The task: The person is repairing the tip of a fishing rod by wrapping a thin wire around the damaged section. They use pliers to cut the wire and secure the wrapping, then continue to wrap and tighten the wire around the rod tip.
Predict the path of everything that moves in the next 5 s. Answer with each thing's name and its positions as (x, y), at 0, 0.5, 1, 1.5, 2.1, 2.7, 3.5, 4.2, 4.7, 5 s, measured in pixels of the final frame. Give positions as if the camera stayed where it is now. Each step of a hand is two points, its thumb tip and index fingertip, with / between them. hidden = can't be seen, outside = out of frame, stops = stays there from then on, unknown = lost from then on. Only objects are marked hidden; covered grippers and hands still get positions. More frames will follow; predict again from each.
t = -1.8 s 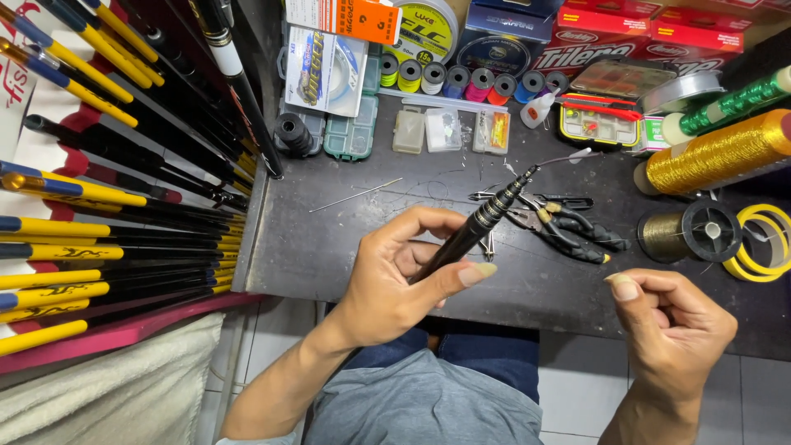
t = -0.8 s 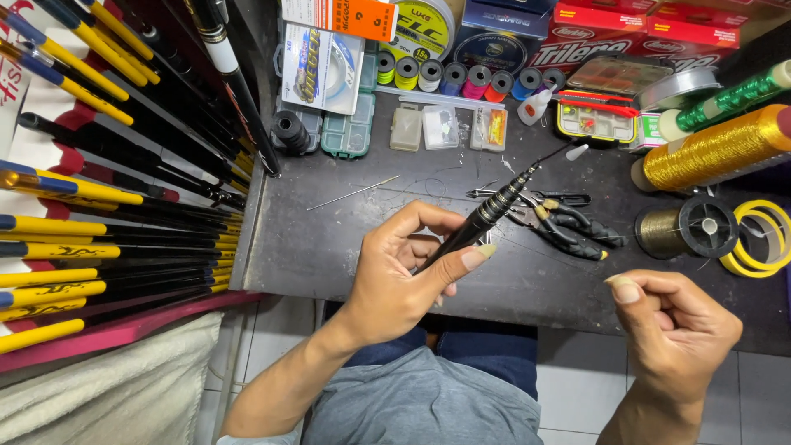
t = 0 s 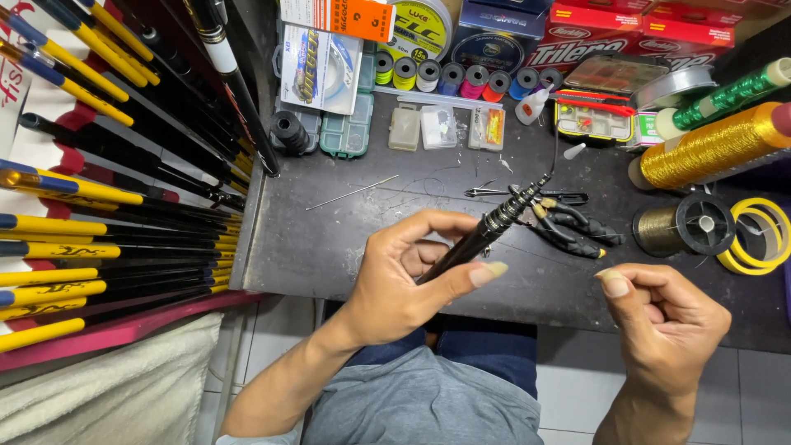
black telescopic fishing rod: (472, 245) (486, 240) (487, 245) (493, 247) (496, 253) (505, 255) (445, 221) (474, 218) stops
silver nail clipper: (486, 226) (486, 226) (486, 226) (486, 226) (486, 226) (486, 226) (486, 226) (551, 215) (521, 233) (515, 231)
left hand: (490, 274)/(479, 229) (480, 267)/(484, 241) (495, 276)/(489, 236) (492, 270)/(486, 256) (500, 276)/(497, 257) (531, 269)/(493, 294) (461, 226)/(458, 238) (490, 221)/(475, 221) (487, 220)/(475, 210) (489, 218)/(475, 211)
right hand: (612, 272)/(609, 275) (595, 274)/(593, 277) (585, 272)/(585, 276) (588, 275)/(587, 279) (584, 271)/(582, 275) (570, 275)/(568, 280) (507, 225)/(510, 209) (561, 223)/(551, 229) (513, 265)/(565, 242) (507, 264)/(558, 241)

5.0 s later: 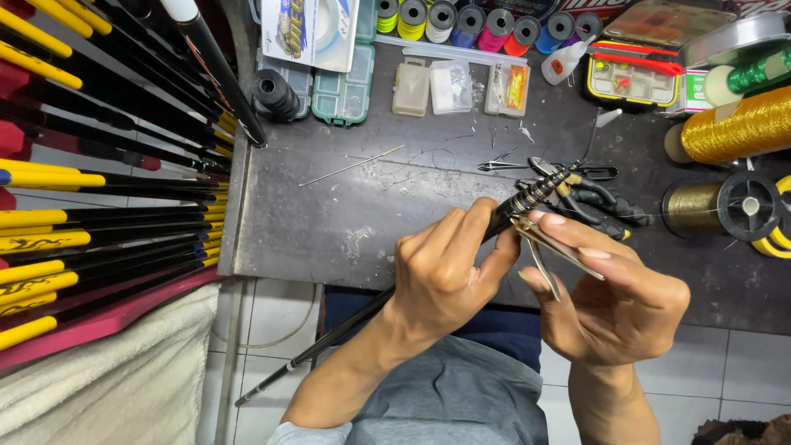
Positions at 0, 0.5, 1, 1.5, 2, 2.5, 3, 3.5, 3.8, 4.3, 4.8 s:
black telescopic fishing rod: (497, 220) (499, 222) (495, 222) (467, 207) (440, 214) (443, 241) (458, 240) (464, 229) (470, 224) (464, 216) (409, 209)
silver nail clipper: (550, 247) (560, 248) (552, 248) (602, 216) (496, 223) (493, 237) stops
thin dark wrapping thread: hidden hidden hidden hidden hidden hidden (515, 245) (536, 239) (537, 235) (528, 250) (525, 273)
left hand: (512, 219)/(495, 209) (516, 224)/(497, 213) (507, 223)/(493, 213) (485, 211)/(477, 200) (464, 218)/(457, 208) (469, 254)/(471, 237) (477, 250)/(478, 260) (478, 247)/(461, 217) (479, 234)/(469, 213) (473, 220)/(467, 203) (426, 197)/(412, 180)
right hand: (532, 278)/(602, 259) (553, 274)/(608, 255) (543, 278)/(604, 256) (584, 221)/(647, 212) (492, 230)/(508, 231) (526, 264)/(485, 219) (557, 262)/(558, 263) (599, 260)/(595, 265) (599, 256)/(594, 261) (597, 278)/(588, 284) (696, 367)/(682, 366)

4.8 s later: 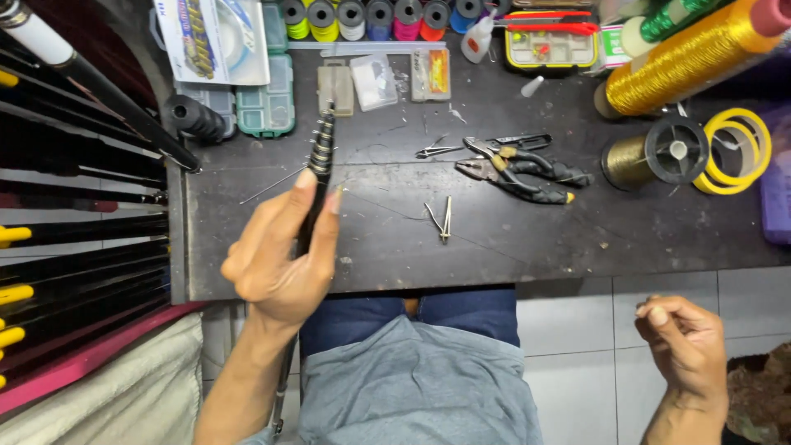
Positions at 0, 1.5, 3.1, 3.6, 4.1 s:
black telescopic fishing rod: (311, 208) (299, 210) (344, 193) (354, 195) (387, 209)
left hand: (332, 193)/(304, 179) (317, 199)/(284, 188) (365, 192)/(337, 173) (377, 194)/(350, 175) (412, 207)/(386, 183)
right hand: (653, 313)/(642, 315) (659, 338)/(673, 366) (604, 145)/(596, 147) unknown

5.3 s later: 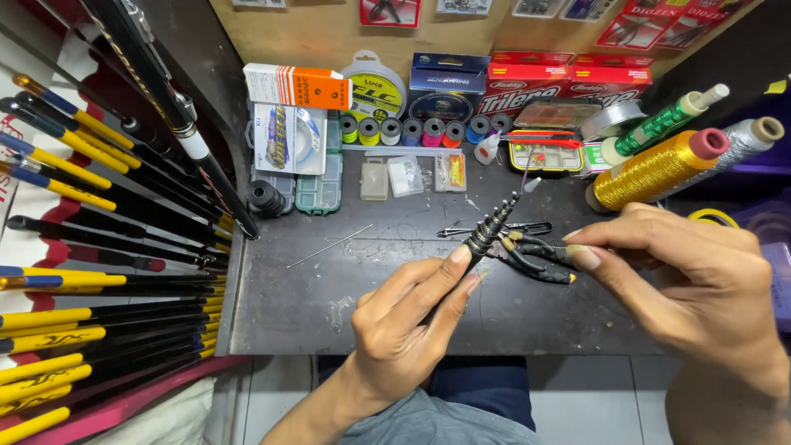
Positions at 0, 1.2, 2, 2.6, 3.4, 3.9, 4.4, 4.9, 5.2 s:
black telescopic fishing rod: (462, 265) (470, 273) (476, 277) (480, 275) (482, 274) (482, 273) (472, 272) (458, 268) (459, 267)
thin dark wrapping thread: (525, 251) (473, 318) (500, 269) hidden hidden hidden hidden (476, 272) (484, 278)
left hand: (470, 280)/(461, 253) (510, 353)/(467, 256) (469, 294)/(474, 268) (469, 290)/(483, 275) (475, 292)/(483, 275) (479, 292)/(482, 275) (463, 292)/(469, 267) (453, 284)/(455, 259) (453, 283)/(457, 258)
right hand: (573, 247)/(576, 241) (504, 305)/(499, 308) (515, 274)/(519, 274) (508, 263)/(513, 246) (496, 232)/(511, 242) (494, 223)/(521, 236) (532, 283)/(544, 257) (511, 295)/(487, 282) (515, 299)/(507, 296)

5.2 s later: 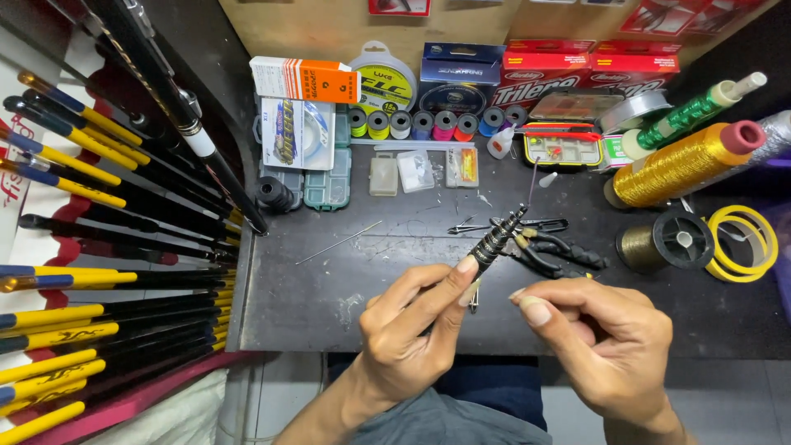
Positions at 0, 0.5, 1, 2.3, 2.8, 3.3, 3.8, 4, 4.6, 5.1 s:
black telescopic fishing rod: (471, 272) (473, 273) (472, 276) (462, 281) (467, 269) (461, 278) (456, 275) (447, 270) (464, 269) (460, 272)
thin dark wrapping thread: (497, 282) (499, 276) (498, 264) hidden hidden hidden hidden hidden hidden hidden
left hand: (464, 288)/(469, 263) (464, 292)/(469, 265) (480, 296)/(468, 264) (476, 302)/(459, 273) (464, 289)/(471, 276) (475, 304)/(455, 286) (470, 298)/(449, 278) (471, 289)/(439, 273) (465, 294)/(464, 286) (466, 299)/(458, 284)
right hand: (530, 305)/(521, 301) (533, 295)/(521, 292) (531, 291)/(516, 270) (523, 286)/(511, 251) (520, 284)/(508, 249) (519, 282)/(511, 248) (521, 292)/(506, 250) (522, 302)/(503, 277) (514, 290)/(497, 257) (514, 287)/(502, 249)

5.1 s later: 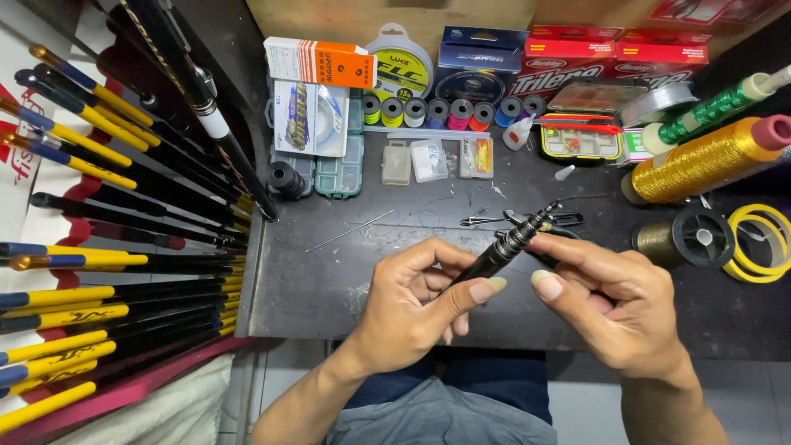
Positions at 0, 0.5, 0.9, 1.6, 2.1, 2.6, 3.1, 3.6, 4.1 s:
left hand: (490, 292)/(480, 277) (495, 304)/(484, 264) (482, 282)/(490, 280) (499, 298)/(476, 279) (490, 289)/(497, 277) (495, 295)/(484, 279) (496, 302)/(480, 284) (506, 315)/(492, 261) (492, 285)/(501, 260)
right hand: (538, 280)/(526, 242) (544, 281)/(529, 242) (548, 281)/(532, 245) (550, 281)/(533, 248) (548, 280)/(542, 234) (547, 283)/(539, 240) (555, 282)/(542, 245) (554, 280)/(539, 248) (557, 277)/(539, 265)

